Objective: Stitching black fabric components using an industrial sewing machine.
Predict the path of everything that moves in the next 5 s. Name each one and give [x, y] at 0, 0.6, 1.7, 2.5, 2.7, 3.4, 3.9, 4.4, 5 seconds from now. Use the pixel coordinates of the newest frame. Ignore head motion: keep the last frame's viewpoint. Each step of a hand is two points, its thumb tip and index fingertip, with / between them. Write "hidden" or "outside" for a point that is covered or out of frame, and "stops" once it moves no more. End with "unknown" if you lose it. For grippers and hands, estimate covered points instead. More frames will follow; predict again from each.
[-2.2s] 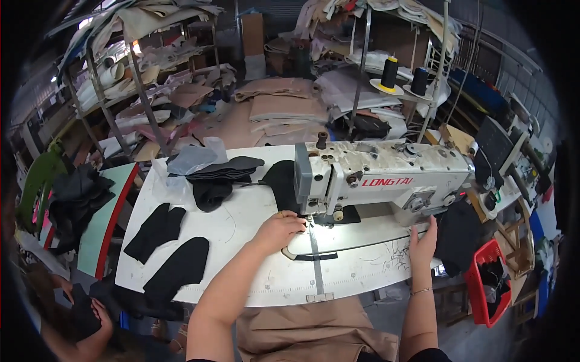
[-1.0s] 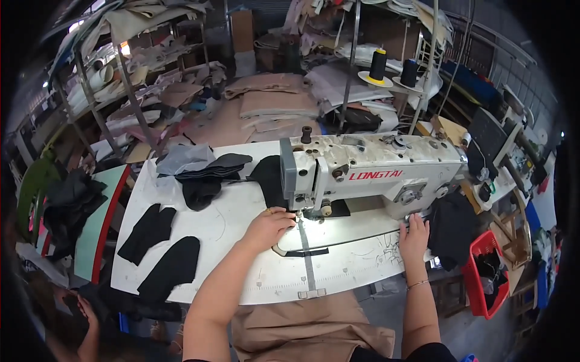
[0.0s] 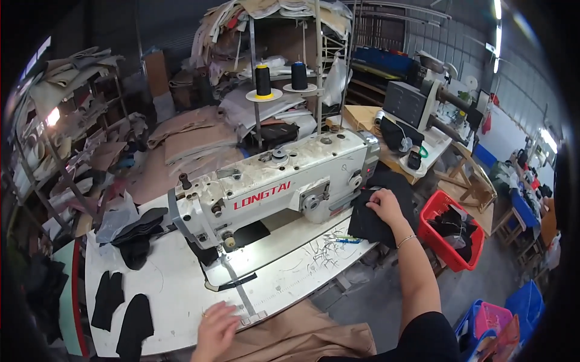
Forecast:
large curved black fabric panel: [381, 213] [422, 198] [268, 328] [339, 302] [345, 303] [278, 279] [198, 297] [210, 308] [190, 312]
narrow black fabric piece: [136, 326] [136, 326] [136, 326] [134, 340] [133, 333] [102, 292] [161, 359] [193, 358] [257, 327]
stack of rounded narrow black fabric pieces: [135, 329] [135, 329] [135, 329] [135, 329] [135, 329] [135, 329] [135, 329] [135, 329] [142, 316]
left hand: [236, 323]/[239, 317] [289, 335]/[286, 317] [172, 290]/[163, 280] [145, 298]/[140, 293] [142, 290]/[140, 288] [82, 283]/[69, 271] [112, 316]/[113, 305] [178, 311]/[176, 300] [144, 316]/[126, 309]
right hand: [368, 208]/[371, 200] [420, 157]/[420, 157] [310, 271]/[313, 268] [364, 261]/[363, 258] [376, 259]/[377, 257] [329, 244]/[321, 236] [244, 278]/[228, 261] [261, 341]/[256, 342] [270, 300]/[263, 291]

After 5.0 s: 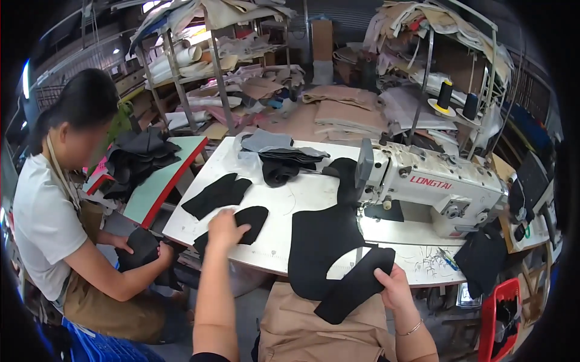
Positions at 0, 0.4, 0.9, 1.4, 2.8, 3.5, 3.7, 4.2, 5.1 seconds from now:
stack of large curved black fabric panels: [482, 256] [482, 256] [482, 256] [482, 256] [504, 236] [389, 323] [240, 228] [216, 211] [227, 214]
narrow black fabric piece: [356, 285] [381, 293] [388, 281] hidden hidden hidden hidden hidden hidden
stack of rounded narrow black fabric pieces: [241, 226] [272, 229] [391, 290] [390, 278] [431, 247] [440, 247] [447, 246] [447, 246] [449, 252]
stack of notched black fabric pieces: [217, 195] [217, 195] [215, 195] [325, 235] hidden hidden hidden hidden hidden
left hand: [247, 227]/[232, 212] [272, 247]/[265, 226] [237, 202]/[226, 174] [323, 261]/[333, 261] [425, 288]/[433, 261] [356, 279]/[359, 237] [217, 219]/[214, 198] [256, 194]/[250, 172] [408, 279]/[408, 256]
right hand: [376, 271]/[374, 261] [393, 291]/[390, 282] [407, 311]/[411, 301] [407, 299]/[404, 290] [516, 225]/[520, 223] [381, 244]/[385, 239] [299, 205]/[286, 186] [353, 243]/[361, 222] [440, 247]/[444, 244]

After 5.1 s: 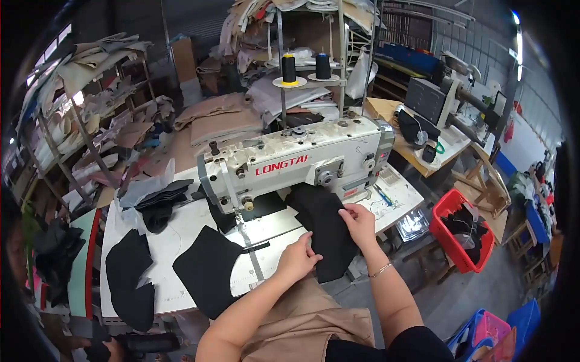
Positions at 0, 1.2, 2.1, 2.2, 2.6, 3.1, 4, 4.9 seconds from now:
large curved black fabric panel: [207, 267] [207, 267] [207, 267] [207, 267] [212, 282] [214, 285] [233, 268] [234, 269]
narrow black fabric piece: hidden [315, 264] [316, 283] [307, 292] [287, 242] [284, 252] [272, 255] [275, 255]
stack of rounded narrow black fabric pieces: [326, 226] [301, 214] [388, 192] stops
left hand: [322, 257]/[311, 236] [335, 285]/[331, 274] [307, 298]/[309, 288] [304, 298]/[304, 288] [232, 247]/[235, 235] [227, 255]/[230, 249] [238, 231]/[237, 229] [238, 231]/[235, 230]
right hand: [340, 213]/[344, 208] [309, 222]/[318, 198] [354, 208]/[362, 181] [309, 293]/[288, 264] [285, 237]/[280, 233] [278, 236]/[272, 230] [264, 239]/[259, 233] [265, 240]/[262, 233]

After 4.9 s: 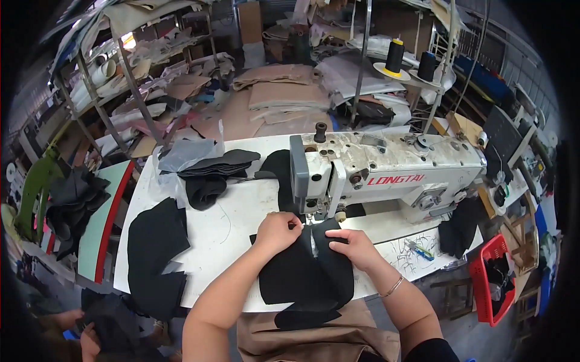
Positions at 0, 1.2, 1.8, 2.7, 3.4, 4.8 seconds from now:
large curved black fabric panel: [288, 273] [289, 270] [288, 268] [287, 270] [287, 267] [282, 245]
narrow black fabric piece: [335, 264] [333, 262] [333, 262] [333, 262] [333, 266] [332, 248]
left hand: [300, 228]/[296, 225] [298, 222]/[293, 221] [300, 222]/[296, 221] [299, 222]/[296, 221] [301, 221]/[297, 220] [288, 291]/[320, 273]
right hand: [330, 245]/[326, 236] [328, 242]/[325, 232] [327, 241]/[325, 230] [327, 242]/[325, 231] [324, 243]/[328, 229] [348, 287]/[327, 282]

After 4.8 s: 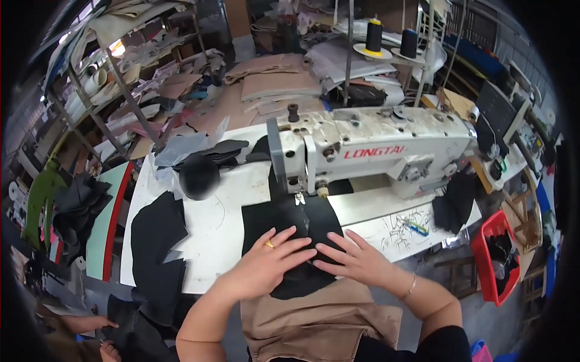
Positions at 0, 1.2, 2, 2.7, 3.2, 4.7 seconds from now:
narrow black fabric piece: [323, 226] [339, 247] [328, 236] [320, 224] [321, 232] [321, 225]
left hand: [282, 271]/[312, 251] [296, 285]/[308, 272] [310, 286]/[314, 275] [312, 284]/[315, 267] [301, 274]/[313, 254] [309, 277]/[319, 263]
right hand: [342, 266]/[320, 260] [340, 220]/[334, 213] [344, 248]/[346, 232] [329, 259]/[307, 252] [336, 235]/[331, 223] [329, 261]/[324, 252]

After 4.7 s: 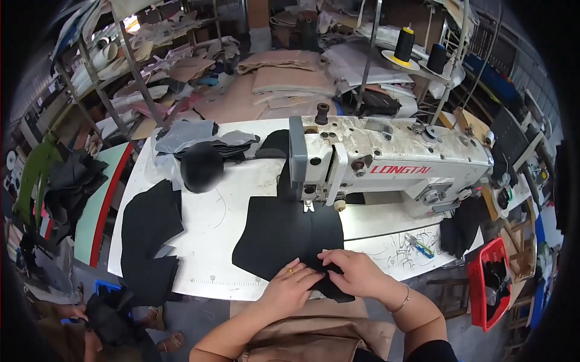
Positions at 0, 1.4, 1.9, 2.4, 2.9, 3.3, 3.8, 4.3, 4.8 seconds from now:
large curved black fabric panel: [272, 235] [286, 243] [286, 243] [275, 231] [272, 227] stops
left hand: [309, 287]/[320, 275] [305, 175]/[303, 171] [299, 178]/[295, 169] [328, 296]/[320, 273] [299, 271]/[304, 261] [311, 279]/[318, 270] [310, 287]/[322, 269] [313, 289]/[327, 271] [315, 290]/[330, 271]
right hand: [332, 273]/[328, 263] [317, 293]/[313, 267] [316, 286]/[310, 263] [331, 251]/[330, 224] [359, 256]/[350, 244] [323, 273]/[310, 249] [330, 264]/[316, 251] [329, 253]/[327, 243] [326, 264]/[321, 257]

